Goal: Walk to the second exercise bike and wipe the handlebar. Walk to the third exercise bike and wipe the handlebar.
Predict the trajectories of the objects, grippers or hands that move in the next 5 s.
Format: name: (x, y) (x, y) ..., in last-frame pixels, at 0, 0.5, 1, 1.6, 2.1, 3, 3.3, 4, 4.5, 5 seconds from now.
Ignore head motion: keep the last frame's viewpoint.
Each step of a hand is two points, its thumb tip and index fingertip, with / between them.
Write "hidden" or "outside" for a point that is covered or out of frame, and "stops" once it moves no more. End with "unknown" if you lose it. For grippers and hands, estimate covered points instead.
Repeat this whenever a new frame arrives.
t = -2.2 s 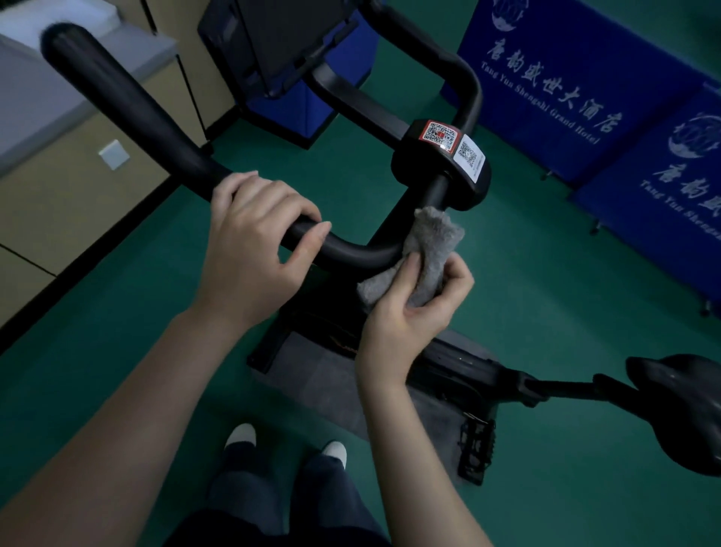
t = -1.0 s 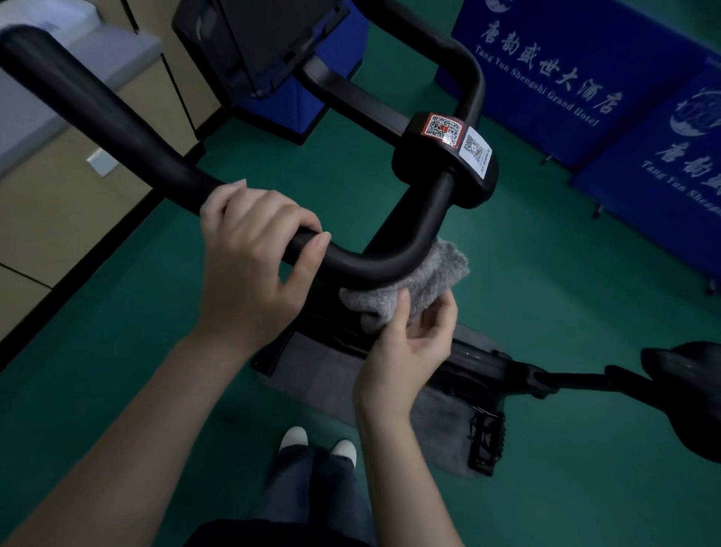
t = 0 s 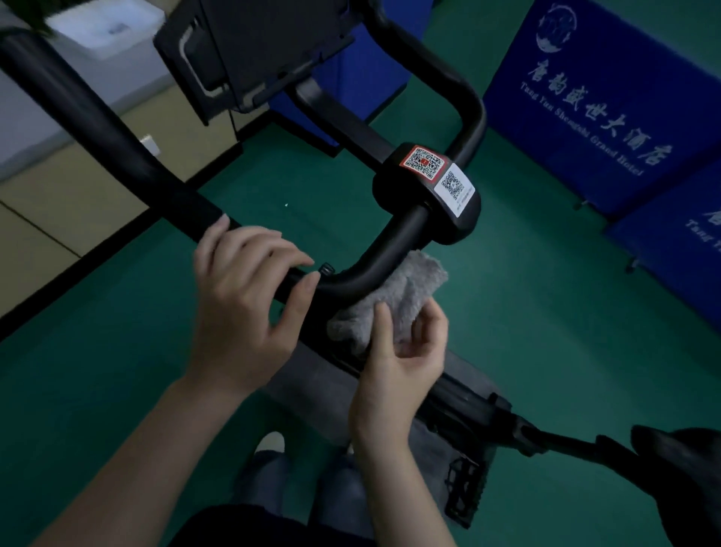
gray cleaning cloth: (392, 297) (418, 243) (388, 224) (331, 257) (317, 262) (272, 254) (331, 267) (427, 278) (437, 360) (396, 510)
left hand: (309, 260)/(304, 261) (307, 253)/(299, 271) (311, 257)/(301, 275) (262, 234)/(271, 242) (260, 238)/(264, 243) (209, 233)/(220, 220) (213, 233)/(224, 222) (290, 265)/(301, 251) (305, 393)/(305, 376) outside
right hand: (379, 306)/(407, 291) (417, 254)/(422, 230) (401, 226)/(386, 206) (333, 244)/(323, 249) (320, 249)/(309, 261) (269, 245)/(270, 218) (335, 269)/(323, 248) (428, 284)/(425, 265) (439, 363)/(428, 341) (394, 509)/(382, 499)

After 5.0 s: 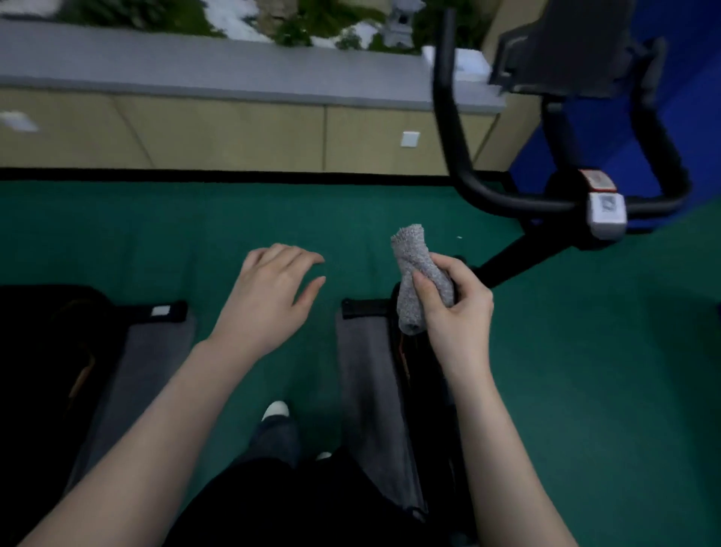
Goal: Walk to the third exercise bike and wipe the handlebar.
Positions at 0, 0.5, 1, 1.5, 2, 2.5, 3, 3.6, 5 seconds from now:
gray cleaning cloth: (417, 274) (191, 301) outside outside outside outside outside outside outside
left hand: (319, 281)/(316, 263) (110, 379)/(92, 347) outside outside outside outside outside outside outside
right hand: (416, 274)/(418, 258) (191, 300)/(183, 282) outside outside outside outside outside outside outside

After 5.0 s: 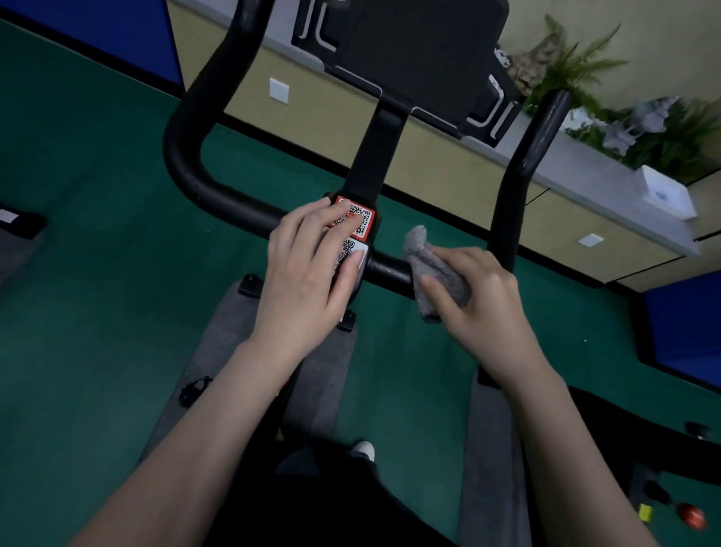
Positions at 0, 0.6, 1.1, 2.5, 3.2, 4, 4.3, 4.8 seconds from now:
gray cleaning cloth: (430, 272) (409, 266) (377, 346) (415, 332) (506, 296) (449, 261) (462, 261) (492, 292)
left hand: (352, 243)/(350, 215) (349, 242)/(349, 214) (351, 243)/(351, 214) (405, 262)/(403, 240) (425, 286)/(416, 265) stops
right hand: (421, 278)/(426, 251) (412, 277)/(414, 250) (377, 351)/(388, 327) (419, 318)/(422, 319) (490, 304)/(500, 288) (450, 263)/(440, 253) (463, 261)/(453, 257) (489, 311)/(502, 292)

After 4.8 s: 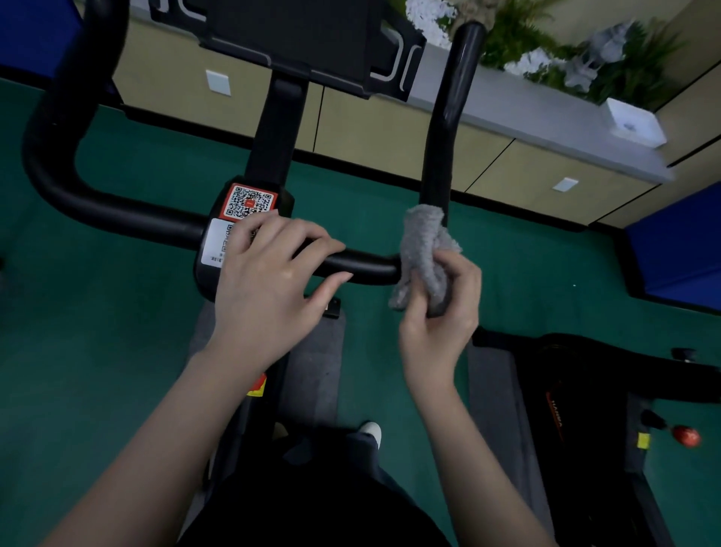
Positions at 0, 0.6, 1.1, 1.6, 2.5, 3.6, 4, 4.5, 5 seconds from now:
gray cleaning cloth: (424, 257) (417, 270) (443, 270) (386, 294) (453, 254) (410, 210) (408, 211) (438, 168) (442, 164)
left hand: (344, 261)/(333, 241) (343, 260)/(333, 239) (346, 260)/(333, 239) (346, 260)/(333, 240) (403, 266)/(382, 246) (411, 269)/(391, 255) (412, 268)/(393, 255) stops
right hand: (424, 278)/(433, 256) (418, 284)/(436, 253) (441, 277)/(464, 262) (388, 292)/(394, 279) (445, 259)/(460, 238) (417, 205)/(396, 205) (427, 193)/(394, 205) (463, 172)/(439, 149) (446, 164)/(441, 160)

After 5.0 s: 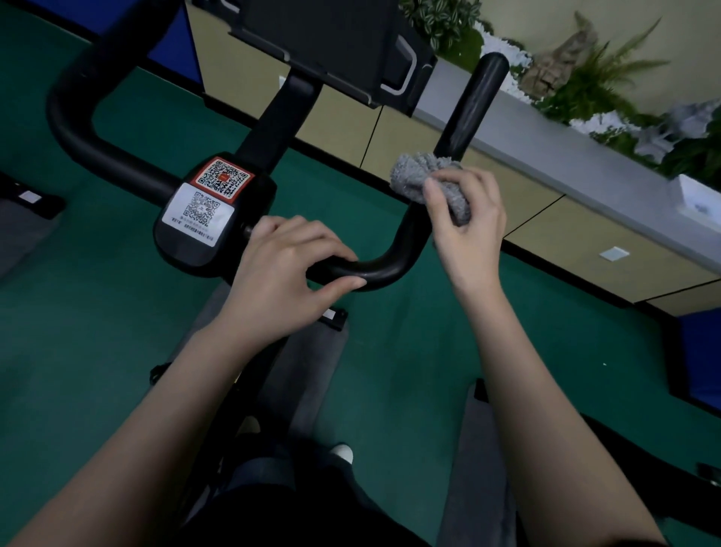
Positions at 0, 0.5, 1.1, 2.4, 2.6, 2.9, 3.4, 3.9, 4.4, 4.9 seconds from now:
gray cleaning cloth: (428, 184) (423, 190) (432, 238) (405, 267) (397, 281) (437, 235) (448, 158) (395, 198) (395, 191) (424, 154)
left hand: (370, 277)/(356, 262) (367, 274)/(354, 260) (364, 274)/(352, 261) (419, 260)/(399, 236) (426, 248)/(402, 227) (442, 235)/(408, 210) (439, 232)/(405, 215) (429, 247)/(398, 233) (430, 245)/(401, 230) (427, 235)/(398, 226)
right hand: (431, 183)/(429, 180) (432, 200)/(431, 190) (434, 247)/(441, 238) (404, 251)/(398, 232) (402, 262)/(386, 246) (437, 232)/(438, 221) (456, 168)/(451, 148) (387, 213)/(371, 206) (390, 206)/(377, 201) (432, 166)/(421, 154)

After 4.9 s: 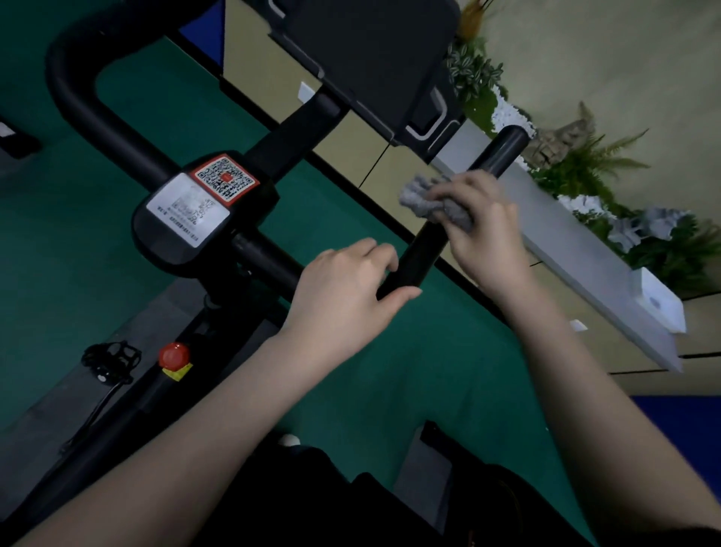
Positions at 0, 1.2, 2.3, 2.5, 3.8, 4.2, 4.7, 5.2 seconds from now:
gray cleaning cloth: (434, 201) (463, 240) (465, 231) (491, 198) (488, 152) (455, 164) (448, 171) (469, 143)
left hand: (422, 284)/(394, 266) (443, 239)/(424, 219) (450, 234)/(430, 212) (450, 231)/(430, 209) (462, 227)/(443, 201) (461, 227)/(444, 203) (460, 230)/(441, 206) (481, 210)/(458, 178)
right hand: (439, 214)/(431, 200) (455, 246)/(471, 239) (466, 221)/(473, 218) (493, 191)/(502, 189) (499, 156)/(496, 142) (461, 162)/(447, 149) (448, 176)/(434, 159) (469, 148)/(459, 135)

